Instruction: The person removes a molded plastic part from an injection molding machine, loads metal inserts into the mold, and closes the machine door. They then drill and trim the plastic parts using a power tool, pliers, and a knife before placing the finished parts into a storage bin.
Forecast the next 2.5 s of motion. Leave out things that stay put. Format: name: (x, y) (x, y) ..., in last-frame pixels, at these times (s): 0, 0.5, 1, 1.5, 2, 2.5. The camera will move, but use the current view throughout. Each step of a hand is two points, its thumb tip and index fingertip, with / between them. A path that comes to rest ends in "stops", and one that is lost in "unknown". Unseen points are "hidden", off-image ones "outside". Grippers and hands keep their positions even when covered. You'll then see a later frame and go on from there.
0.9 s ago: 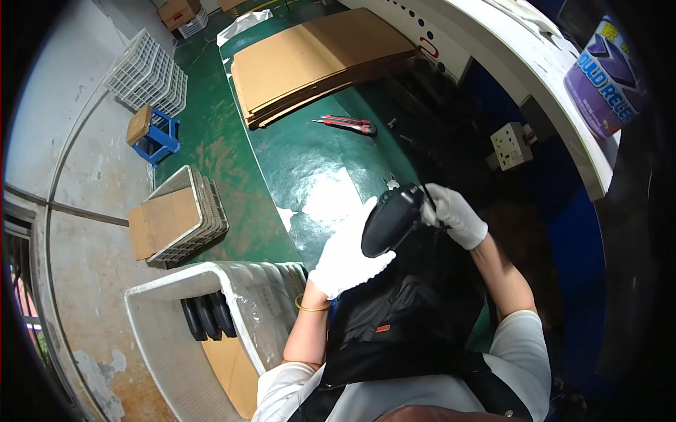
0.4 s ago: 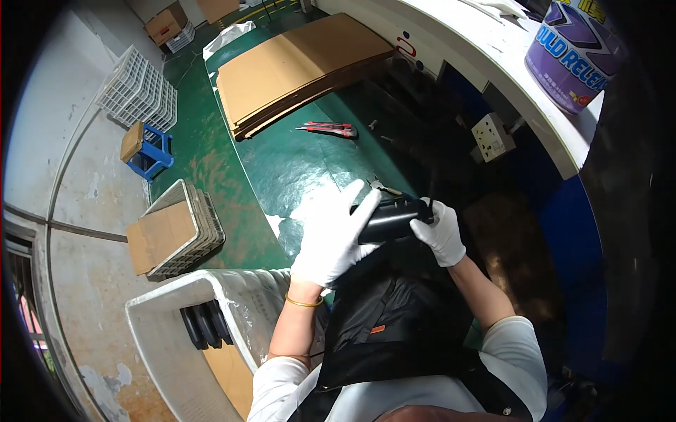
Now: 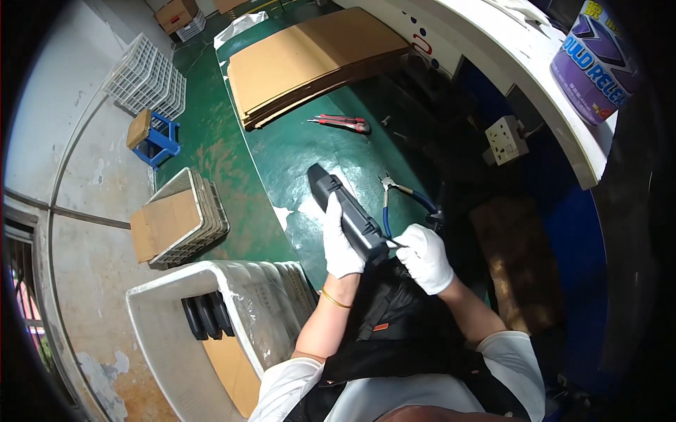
black molded plastic part: (348, 214) (378, 229) (392, 250) (432, 261) (495, 287) (360, 266)
left hand: (332, 201)/(349, 195) (364, 213)/(384, 214) (389, 240)/(401, 231) (437, 249)/(441, 242) (507, 284)/(505, 265) (391, 318)/(307, 226)
right hand: (389, 250)/(394, 237) (396, 262)/(401, 256) (417, 219)/(419, 222) (489, 269)/(485, 264) (529, 374)/(532, 375) (375, 317)/(367, 291)

